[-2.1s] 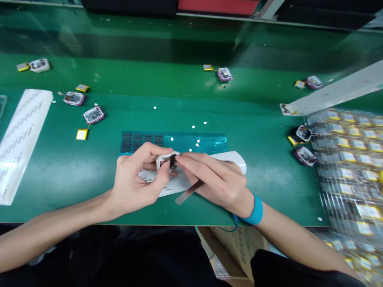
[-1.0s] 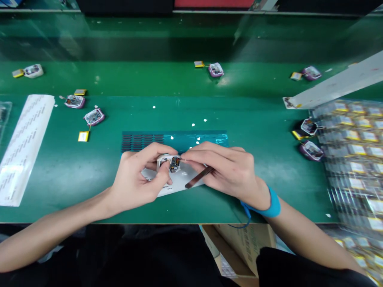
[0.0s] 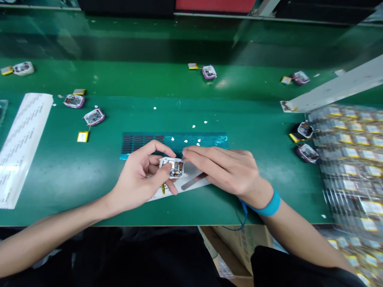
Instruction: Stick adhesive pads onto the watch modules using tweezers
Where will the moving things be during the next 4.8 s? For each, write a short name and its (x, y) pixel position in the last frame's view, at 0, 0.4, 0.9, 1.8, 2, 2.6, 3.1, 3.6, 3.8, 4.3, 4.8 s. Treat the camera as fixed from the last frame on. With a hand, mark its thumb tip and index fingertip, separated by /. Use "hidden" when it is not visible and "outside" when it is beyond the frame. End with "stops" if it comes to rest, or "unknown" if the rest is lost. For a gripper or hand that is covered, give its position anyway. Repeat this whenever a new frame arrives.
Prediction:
white watch module with yellow battery: (172, 167) (172, 167) (176, 167) (150, 192) (150, 192) (185, 176) (192, 175) (189, 175) (184, 177) (159, 162) (175, 163)
metal tweezers: (197, 179) (188, 188) (199, 159) (187, 161) (188, 161) (228, 145) (232, 144) (230, 146) (262, 158) (199, 147) (228, 160)
left hand: (175, 165)/(174, 160) (176, 170)/(174, 167) (177, 169)/(177, 166) (147, 189)/(160, 185) (147, 189)/(159, 184) (190, 185)/(192, 170) (198, 187)/(197, 167) (193, 181)/(196, 167) (182, 172)/(189, 168) (157, 163)/(169, 159) (167, 152)/(177, 153)
right hand: (201, 162)/(185, 156) (194, 172)/(178, 160) (179, 164)/(179, 164) (175, 165)/(177, 181) (175, 164)/(176, 179) (216, 141)/(199, 161) (216, 145)/(201, 166) (207, 150)/(200, 166) (230, 153)/(207, 166) (186, 152)/(179, 156) (202, 150)/(190, 145)

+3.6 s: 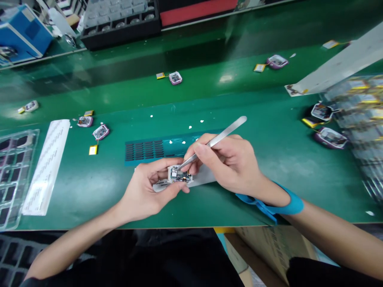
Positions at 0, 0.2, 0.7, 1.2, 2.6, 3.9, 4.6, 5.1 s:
white watch module with yellow battery: (180, 175) (175, 177) (156, 166) (162, 168) (148, 148) (143, 143) (101, 98) (101, 98)
purple watch module with yellow battery: (175, 78) (175, 78) (175, 78) (175, 78) (175, 78) (175, 78) (146, 86) (150, 161)
metal tweezers: (212, 143) (237, 149) (193, 147) (215, 156) (209, 191) (211, 186) (211, 194) (192, 167)
left hand: (188, 181)/(190, 167) (176, 173)/(184, 168) (156, 167)/(167, 162) (161, 155)/(172, 155) (158, 147)/(148, 151) (164, 141)/(153, 143) (150, 85)/(143, 83) (161, 155)/(152, 151)
right hand: (190, 148)/(188, 165) (207, 148)/(191, 163) (180, 153)/(177, 158) (192, 150)/(176, 146) (187, 171)/(175, 169) (184, 165)/(173, 167) (185, 173)/(173, 169) (180, 167)/(178, 162)

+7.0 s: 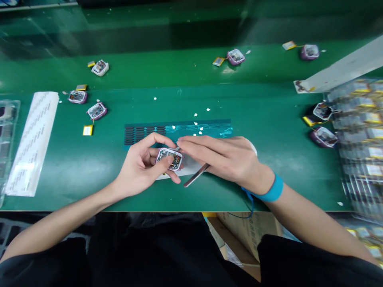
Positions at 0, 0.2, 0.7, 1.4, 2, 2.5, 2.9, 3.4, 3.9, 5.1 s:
purple watch module with yellow battery: (169, 159) (169, 158) (171, 158) (177, 164) (176, 162) (159, 177) (155, 177) (154, 172) (154, 172) (179, 161)
metal tweezers: (199, 172) (196, 176) (185, 184) (199, 144) (202, 147) (202, 136) (196, 135) (196, 135) (195, 134) (222, 138)
left hand: (180, 158)/(174, 150) (180, 157)/(173, 150) (176, 157)/(173, 155) (178, 162)/(171, 159) (181, 163)/(175, 157) (156, 178)/(166, 171) (154, 176)/(160, 174) (149, 169)/(154, 168) (150, 169)/(153, 169) (187, 171)/(184, 146)
right hand: (196, 148)/(179, 145) (197, 152)/(183, 148) (190, 160)/(176, 151) (175, 157)/(183, 166) (180, 151)/(183, 162) (187, 133)/(182, 149) (181, 132)/(176, 147) (182, 133)/(178, 149) (183, 130)/(177, 145) (205, 128)/(187, 156)

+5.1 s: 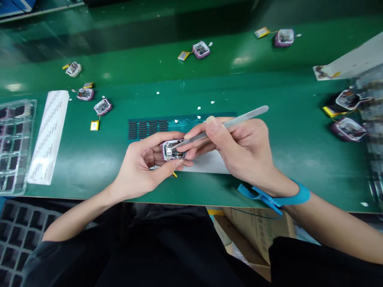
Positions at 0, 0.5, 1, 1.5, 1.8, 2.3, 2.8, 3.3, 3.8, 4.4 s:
purple watch module with yellow battery: (174, 150) (175, 149) (173, 150) (147, 134) (144, 134) (156, 142) hidden (149, 109) (147, 128) (152, 131)
metal tweezers: (220, 128) (221, 127) (220, 134) (216, 121) (204, 119) (195, 122) (207, 122) (197, 161) (191, 170) (195, 171)
left hand: (187, 163)/(185, 138) (188, 160)/(187, 136) (177, 150)/(183, 136) (147, 132)/(152, 131) (143, 135)/(150, 131) (153, 139)/(159, 139) (104, 68)/(120, 85) (155, 118)/(150, 120) (155, 131)/(142, 139) (158, 133)/(148, 139)
right hand: (201, 117)/(186, 147) (199, 118)/(184, 148) (196, 128)/(188, 161) (197, 117)/(183, 127) (190, 119)/(179, 128) (183, 123)/(175, 123) (204, 115)/(183, 106) (188, 153)/(173, 151) (182, 159)/(169, 157) (180, 161)/(169, 157)

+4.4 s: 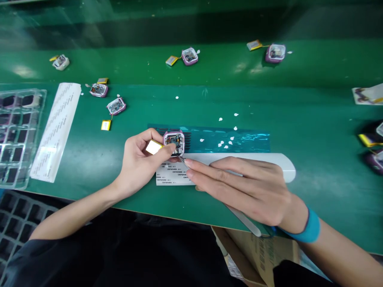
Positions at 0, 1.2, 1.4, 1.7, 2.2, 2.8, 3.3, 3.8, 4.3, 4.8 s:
purple watch module with yellow battery: (174, 143) (136, 42) (128, 59) stops
purple watch module with yellow battery: (190, 56) (190, 56) (185, 61) (176, 70) (183, 158) (181, 160) (185, 173) (185, 170) (183, 168) (184, 164)
metal tweezers: (219, 196) (214, 186) (215, 186) (251, 196) (215, 179) (216, 179) (221, 194) (219, 191) (213, 202) (225, 169)
left hand: (177, 144)/(165, 149) (153, 54)/(145, 55) unknown
right hand: (200, 179)/(189, 175) (206, 173)/(191, 168) (207, 172)/(192, 166) (230, 180)/(211, 172) (206, 162)/(199, 160) (216, 159)/(196, 160) (220, 172)/(204, 163) (219, 164)/(200, 156) (210, 176)/(196, 165) (202, 164)/(193, 163)

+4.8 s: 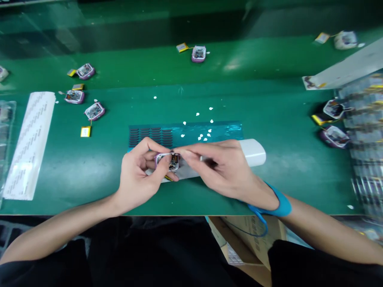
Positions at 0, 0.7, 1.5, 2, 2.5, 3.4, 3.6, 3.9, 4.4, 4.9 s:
purple watch module with yellow battery: (168, 161) (165, 156) (159, 164) (158, 163) (158, 162) (164, 154) (169, 147) (170, 150) (170, 149) (167, 151)
metal tweezers: (203, 159) (234, 135) (199, 141) (201, 138) (202, 137) (232, 125) (223, 143) (217, 143) (216, 143) (217, 152)
small white adhesive pad: hidden hidden hidden hidden (180, 156) (177, 136) (168, 153) (165, 151) (164, 152) hidden
left hand: (179, 157)/(169, 158) (176, 158)/(175, 151) (167, 163)/(167, 164) (168, 163)/(169, 163) (168, 163)/(168, 163) (174, 155)/(176, 148) (177, 162)/(179, 136) (177, 163)/(180, 134) (176, 161)/(178, 133) (170, 152)/(178, 137)
right hand: (182, 157)/(175, 158) (205, 128)/(189, 154) (183, 138)/(183, 157) (187, 129)/(185, 149) (186, 131)/(186, 150) (218, 114)/(200, 131) (203, 135)/(188, 147) (198, 135)/(183, 149) (197, 137)/(180, 149) (200, 146)/(184, 146)

